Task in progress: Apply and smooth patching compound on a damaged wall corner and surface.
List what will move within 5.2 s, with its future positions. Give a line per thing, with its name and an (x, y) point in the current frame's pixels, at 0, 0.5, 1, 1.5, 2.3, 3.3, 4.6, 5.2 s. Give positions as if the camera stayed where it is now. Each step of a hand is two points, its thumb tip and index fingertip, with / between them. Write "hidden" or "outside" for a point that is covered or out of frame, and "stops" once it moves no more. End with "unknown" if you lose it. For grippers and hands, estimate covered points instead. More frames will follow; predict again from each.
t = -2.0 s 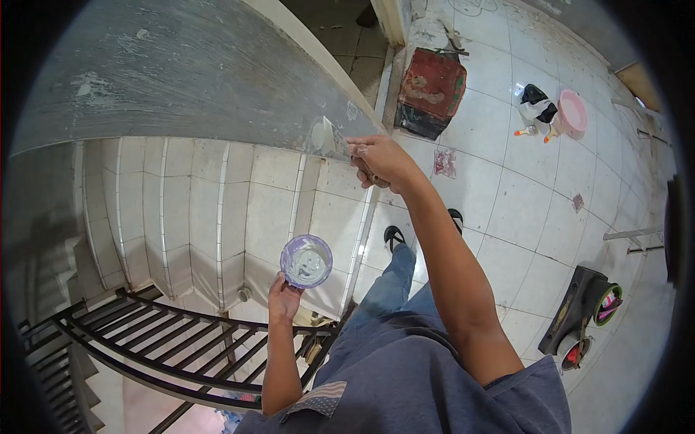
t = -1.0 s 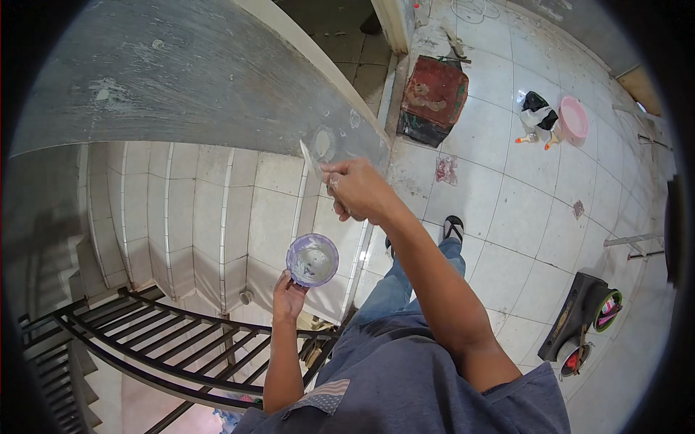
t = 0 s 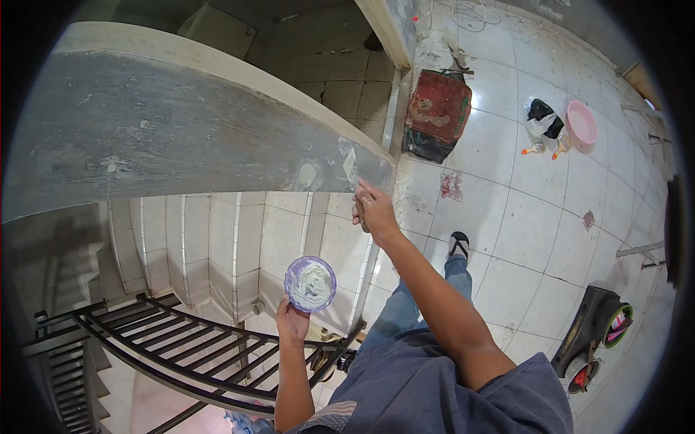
purple plastic bowl of patching compound: (311, 284) (288, 283) (303, 282) (333, 250) (340, 207) stops
metal putty knife with wooden handle: (356, 189) (432, 206) (451, 231) (417, 223) (372, 157) (363, 178) (356, 172) (369, 185)
left hand: (285, 296)/(294, 285) (266, 295)/(274, 283) (277, 291)/(287, 279) (310, 260)/(315, 255) (324, 221)/(326, 217) stops
right hand: (356, 188)/(355, 179) (435, 202)/(428, 194) (455, 226)/(446, 222) (420, 223)/(413, 220) (371, 162)/(365, 152) (366, 186)/(360, 175) (367, 175)/(355, 171) (378, 186)/(368, 183)

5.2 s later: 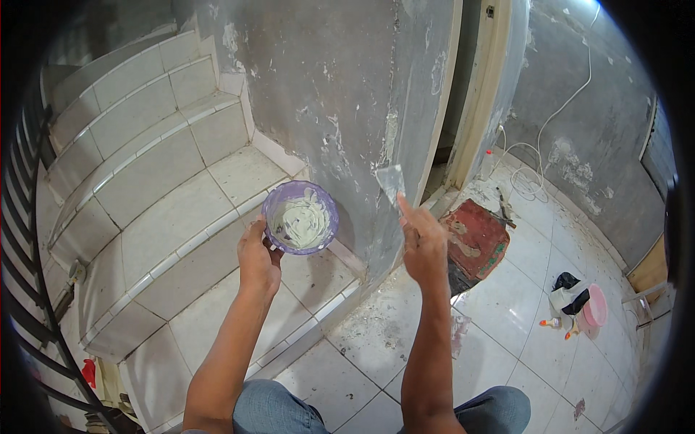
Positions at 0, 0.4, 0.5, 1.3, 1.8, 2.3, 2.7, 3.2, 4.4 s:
metal putty knife with wooden handle: (397, 204) (399, 199) (390, 195) (410, 148) (392, 217) (399, 184) (383, 217) (415, 134) (391, 156)
right hand: (407, 221)/(401, 197) (391, 219)/(396, 194) (382, 216)/(390, 190) (422, 172)/(417, 139) (399, 238)/(395, 209) (393, 207)/(400, 176) (386, 230)/(392, 205) (426, 157)/(417, 122) (383, 180)/(397, 150)

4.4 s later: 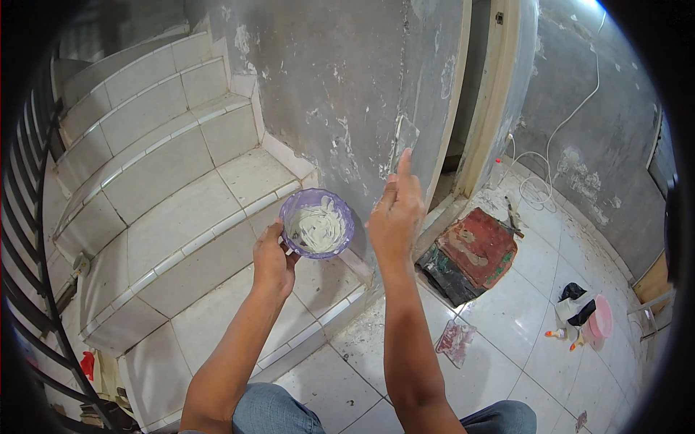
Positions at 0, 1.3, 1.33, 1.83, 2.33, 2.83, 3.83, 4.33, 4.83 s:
purple plastic bowl of patching compound: (317, 224) (338, 228) (338, 228) (333, 229) (322, 229) stops
metal putty knife with wooden handle: (401, 159) (399, 242) (399, 244) (413, 230) (391, 229) (410, 220) (397, 243) (386, 232) (402, 209)
left hand: (278, 219)/(287, 223) (299, 220)/(307, 226) (299, 220)/(307, 227) (294, 223)/(302, 222) (283, 222)/(293, 223) (282, 220)/(291, 220) (280, 222)/(288, 220) (278, 222)/(285, 222) (284, 220)/(292, 222)
right hand: (392, 184)/(407, 154) (404, 254)/(404, 229) (406, 254)/(406, 229) (413, 242)/(414, 222) (385, 246)/(394, 221) (411, 238)/(410, 216) (401, 267)/(398, 242) (382, 251)/(391, 225) (408, 232)/(408, 202)

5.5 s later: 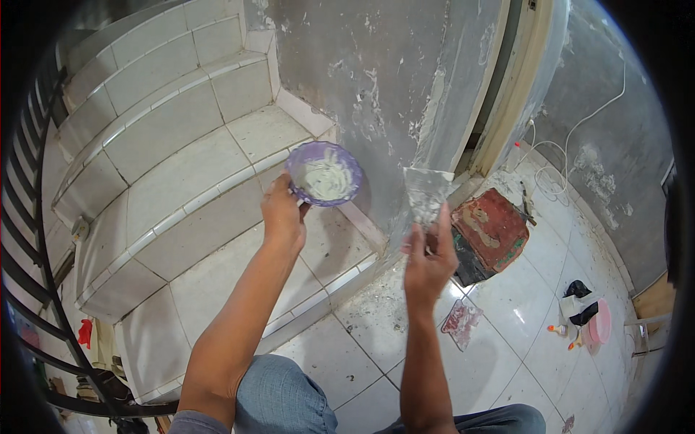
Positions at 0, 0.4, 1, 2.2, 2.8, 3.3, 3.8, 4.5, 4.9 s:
purple plastic bowl of patching compound: (324, 174) (291, 185) (304, 188) (326, 195) (325, 193) (310, 194) (307, 192) (319, 201) (326, 224)
metal putty knife with wooden handle: (427, 220) (390, 181) (391, 249) (430, 194) (410, 300) (382, 281) (362, 289) (383, 283) (382, 307)
left hand: (288, 172)/(298, 172) (255, 186)/(263, 181) (270, 185)/(278, 185) (291, 186)/(299, 188) (291, 182)/(296, 183) (280, 184)/(286, 183) (279, 182)/(284, 181) (289, 190)/(295, 191) (300, 204)/(306, 206)
right hand: (414, 229)/(440, 203) (379, 189)/(393, 177) (389, 252)/(397, 238) (430, 201)/(434, 182) (419, 293)/(408, 294) (391, 271)/(380, 271) (367, 278)/(358, 278) (385, 277)/(378, 274) (388, 299)/(379, 308)

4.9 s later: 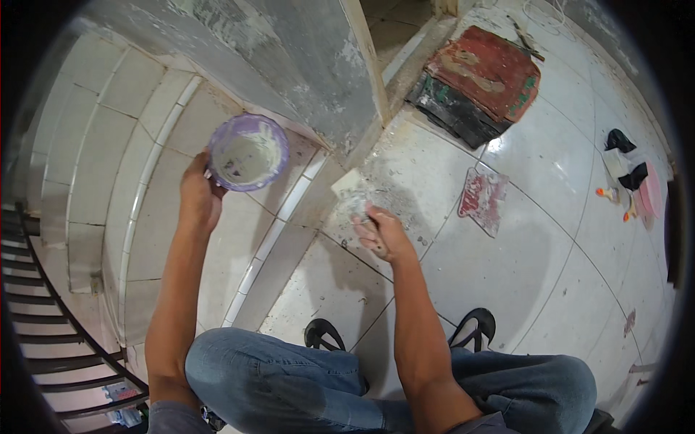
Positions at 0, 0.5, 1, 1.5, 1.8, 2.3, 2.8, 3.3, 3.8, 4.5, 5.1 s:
purple plastic bowl of patching compound: (248, 152) (292, 174) (373, 189) (394, 189) (398, 195) (399, 195) (396, 187) (393, 175) (393, 173) (399, 165) (404, 163)
metal putty knife with wooden handle: (364, 214) (309, 171) (388, 180) (407, 191) (411, 198) (415, 200) (424, 185) (413, 216) (435, 194) (423, 217) (438, 194)
left hand: (203, 152)/(218, 147) (253, 164)/(266, 169) (340, 164)/(334, 185) (367, 167)/(368, 184) (375, 167)/(366, 187) (379, 171)/(369, 182) (378, 165)/(366, 168) (368, 162)/(360, 170) (360, 164)/(357, 169) (366, 164)/(369, 173) (376, 175)/(376, 182)
right hand: (367, 201)/(360, 215) (325, 172)/(308, 155) (422, 185)/(400, 179) (432, 208)/(420, 191) (437, 206)/(430, 195) (441, 213)/(429, 202) (455, 201)/(437, 190) (425, 224)/(414, 223) (450, 204)/(441, 206) (435, 215)/(423, 231) (449, 202)/(449, 212)

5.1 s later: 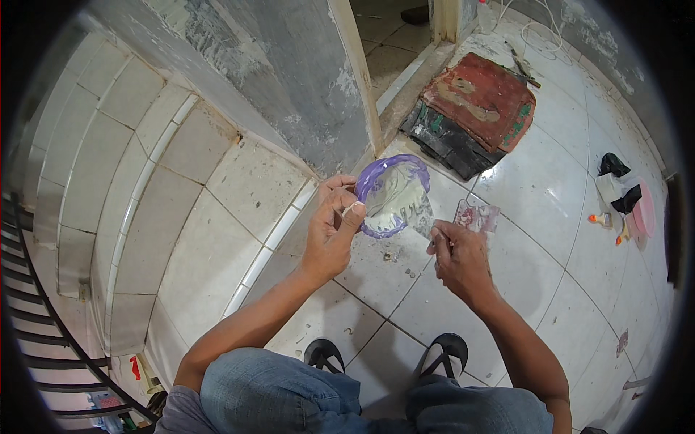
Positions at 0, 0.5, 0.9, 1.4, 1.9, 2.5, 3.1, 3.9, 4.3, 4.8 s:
purple plastic bowl of patching compound: (392, 195) (396, 186) (381, 197) (336, 261) (248, 190) (231, 189) (240, 196) (243, 196) (249, 202) (249, 195)
metal putty knife with wooden handle: (426, 227) (406, 247) (399, 238) (419, 199) (362, 207) (328, 194) (348, 193) (340, 208) (351, 197) (358, 198)
left hand: (362, 207)/(362, 214) (354, 200)/(358, 209) (356, 214)/(356, 219) (307, 250)/(310, 252) (206, 189)/(218, 185) (193, 197)/(207, 189) (201, 199)/(216, 193) (206, 198)/(220, 194) (211, 203)/(221, 198) (210, 199)/(223, 193)
right hand: (437, 235)/(436, 245) (418, 245)/(405, 263) (412, 234)/(397, 246) (430, 194)/(422, 214) (361, 214)/(355, 208) (321, 206)/(330, 190) (349, 205)/(350, 193) (350, 220)/(345, 211) (349, 202)/(350, 194) (355, 207)/(353, 201)

